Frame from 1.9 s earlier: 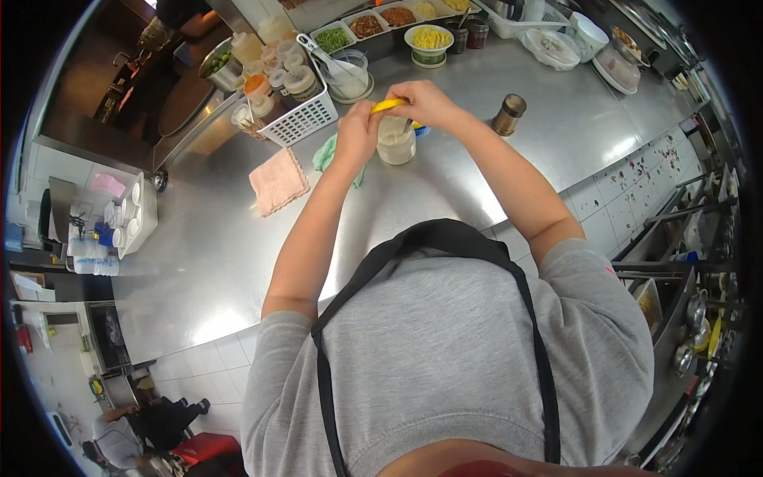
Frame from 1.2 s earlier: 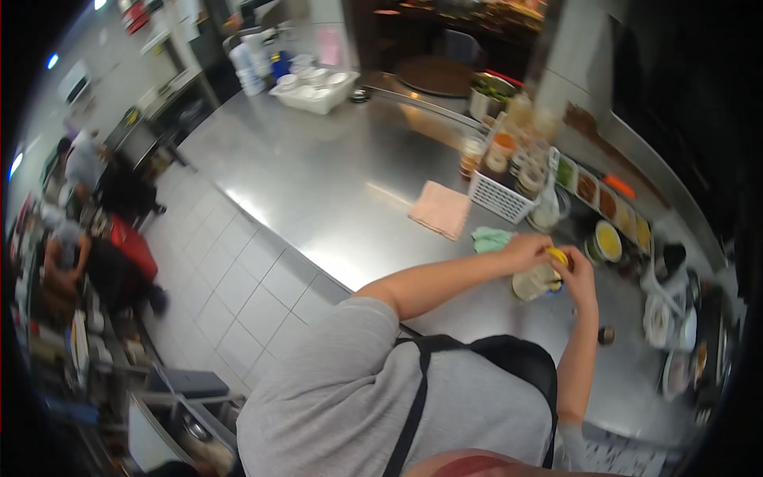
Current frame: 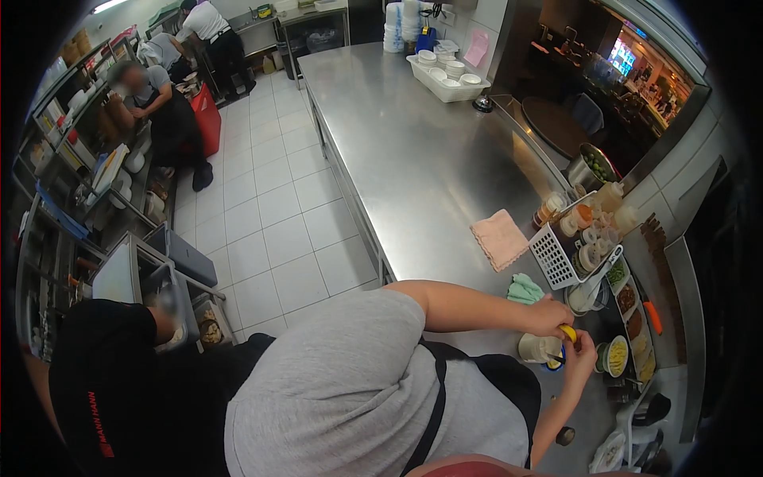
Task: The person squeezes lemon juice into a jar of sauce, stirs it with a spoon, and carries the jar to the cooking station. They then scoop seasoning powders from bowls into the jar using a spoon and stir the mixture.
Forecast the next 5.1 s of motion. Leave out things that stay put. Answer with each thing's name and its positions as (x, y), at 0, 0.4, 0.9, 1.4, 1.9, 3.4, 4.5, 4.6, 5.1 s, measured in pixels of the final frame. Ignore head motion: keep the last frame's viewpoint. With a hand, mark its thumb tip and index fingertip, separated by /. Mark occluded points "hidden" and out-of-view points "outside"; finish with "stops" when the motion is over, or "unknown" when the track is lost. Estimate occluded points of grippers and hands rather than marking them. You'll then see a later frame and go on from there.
lemon slice: (569, 333) (572, 337) (573, 341) (570, 347) (572, 341) (569, 340) (581, 331) (583, 329) (571, 349)
lemon slice: hidden hidden hidden hidden hidden hidden (556, 357) (556, 357) (581, 375)
left hand: (559, 342)/(563, 331) (561, 345)/(564, 334) (563, 344)/(567, 334) (562, 350)/(565, 339) (564, 345)/(569, 334) (559, 342)/(563, 338) (580, 333)/(575, 330) (582, 332)/(576, 327) (568, 353)/(563, 339)
right hand: (569, 339)/(573, 337) (569, 341)/(575, 336) (569, 345)/(575, 340) (567, 353)/(577, 349) (572, 346)/(576, 343) (567, 349)/(573, 345) (555, 365)/(564, 361) (553, 365)/(563, 361) (580, 378)/(583, 383)

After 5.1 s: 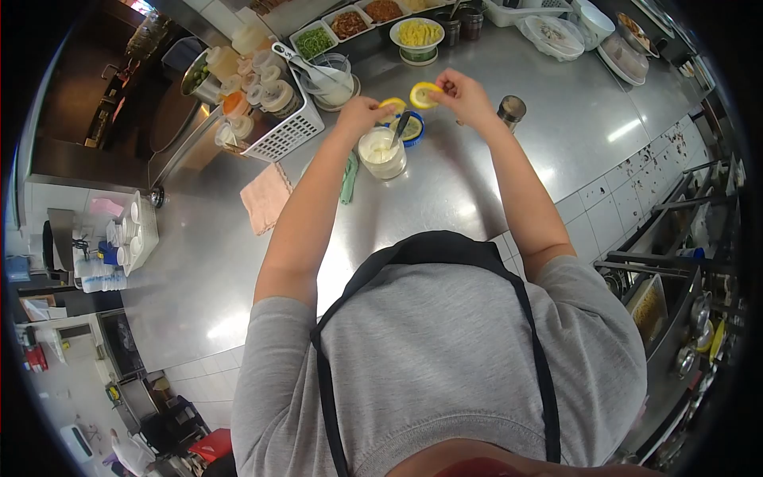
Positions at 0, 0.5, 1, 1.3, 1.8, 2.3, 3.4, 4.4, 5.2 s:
lemon slice: (392, 106) (372, 107) (363, 114) (359, 121) (356, 123) (362, 125) (370, 131) stops
lemon slice: (426, 94) (373, 100) (364, 109) (361, 115) (361, 117) (364, 120) stops
left hand: (396, 112)/(381, 115) (376, 123)/(373, 84) (357, 115)/(355, 108) (355, 116)/(354, 113) (349, 111)/(354, 121) (363, 127)/(364, 122) (370, 136)/(368, 131) (368, 137)/(365, 127) (368, 137)/(366, 134)
right hand: (429, 96)/(438, 90) (380, 92)/(378, 87) (364, 123)/(362, 103) (362, 129)/(363, 110) (359, 126)/(362, 109) (365, 125)/(371, 114) (377, 132)/(376, 125) stops

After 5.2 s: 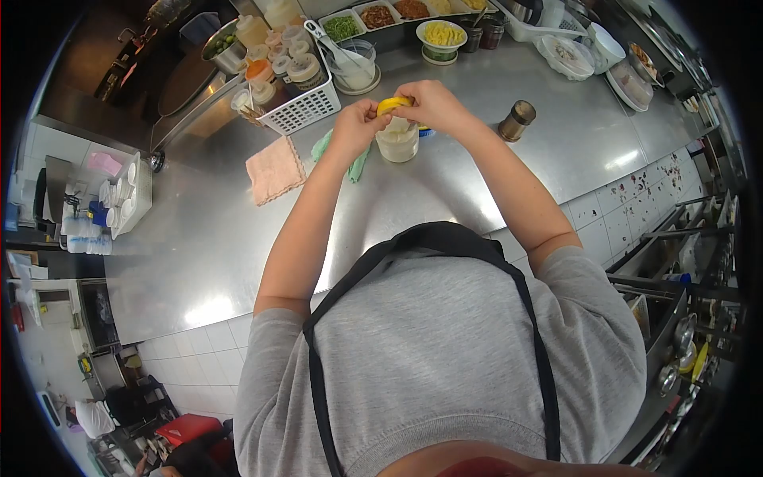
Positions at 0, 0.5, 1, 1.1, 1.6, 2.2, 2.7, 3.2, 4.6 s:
lemon slice: (392, 106) (393, 107) (418, 72) (423, 82) (423, 117) stops
lemon slice: (393, 101) (394, 102) (418, 66) (423, 76) (423, 113) stops
green cloth: (328, 149) (328, 149) (328, 149) (328, 149) (328, 149) (333, 167) (325, 200) (347, 184) (330, 188)
metal spoon: (412, 119) (412, 119) (412, 119) (412, 119) (412, 119) (412, 119) (412, 119) (397, 115) (393, 123)
left hand: (389, 117)/(387, 114) (387, 117)/(385, 117) (391, 114)/(386, 106) (394, 118)/(389, 108) (385, 121)/(394, 99) (302, 158)/(291, 145) (323, 196)/(321, 194) (348, 188)/(346, 176) (412, 154)/(377, 119)
right hand: (396, 112)/(399, 108) (397, 112)/(398, 107) (415, 82)/(420, 74) (421, 88)/(427, 78) (430, 81)/(435, 68) (341, 162)/(333, 156) (409, 159)/(408, 144) (401, 100)/(402, 99) (394, 105)/(396, 116)

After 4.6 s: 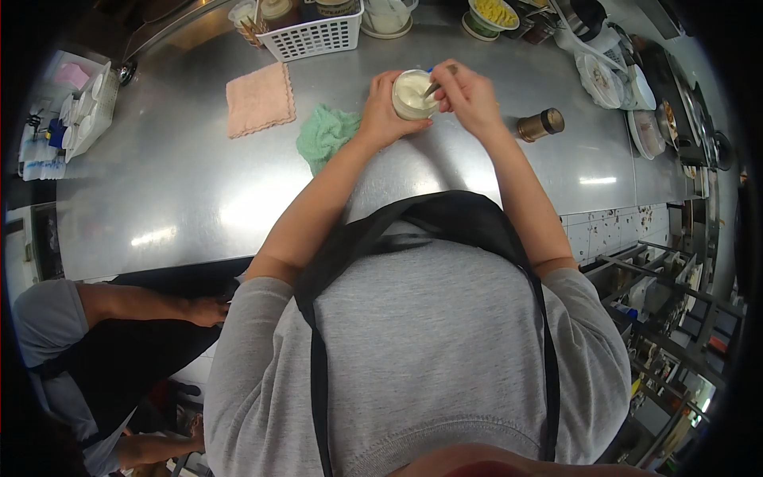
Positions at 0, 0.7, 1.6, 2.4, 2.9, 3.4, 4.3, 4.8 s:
metal spoon: (434, 87) (436, 77) (434, 74) (440, 70) (437, 82) (445, 65) (429, 73) (422, 77)
right hand: (438, 66)/(433, 78) (441, 57)/(436, 69) (442, 57)/(438, 65) (459, 56)/(451, 60) (450, 69)/(441, 74) (456, 45)/(449, 55) (427, 51)/(426, 64) (413, 60)/(411, 70)

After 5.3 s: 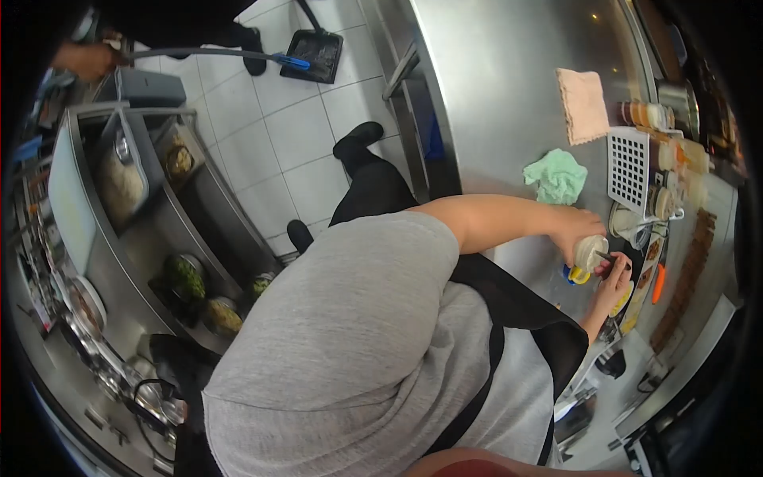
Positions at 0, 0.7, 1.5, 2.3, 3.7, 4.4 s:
metal spoon: (607, 258) (608, 269) (612, 268) (612, 275) hidden (612, 279)
right hand: (623, 259)/(612, 255) (613, 263)/(609, 263) (620, 265)/(607, 264) (625, 277)/(613, 277) (614, 258)/(604, 250) (617, 275)/(616, 267)

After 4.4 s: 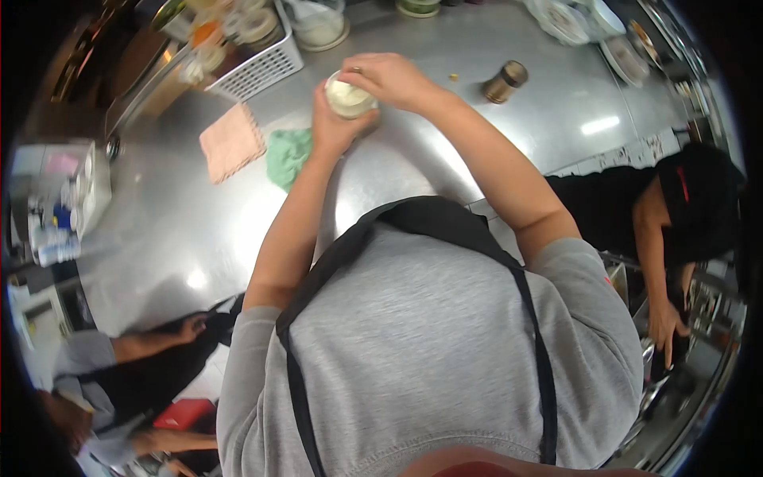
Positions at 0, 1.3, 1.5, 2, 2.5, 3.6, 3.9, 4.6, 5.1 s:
metal spoon: (354, 75) (348, 80) (354, 68) (344, 86) (353, 74) (364, 81) (358, 91) (350, 93) (363, 82)
right hand: (340, 80)/(341, 71) (347, 59)/(354, 68) (356, 54)/(357, 61) (342, 86)/(346, 79) (342, 58)/(351, 74) (367, 50)/(367, 68) (350, 72)/(358, 86) (341, 77)/(350, 80) (358, 52)/(363, 71)

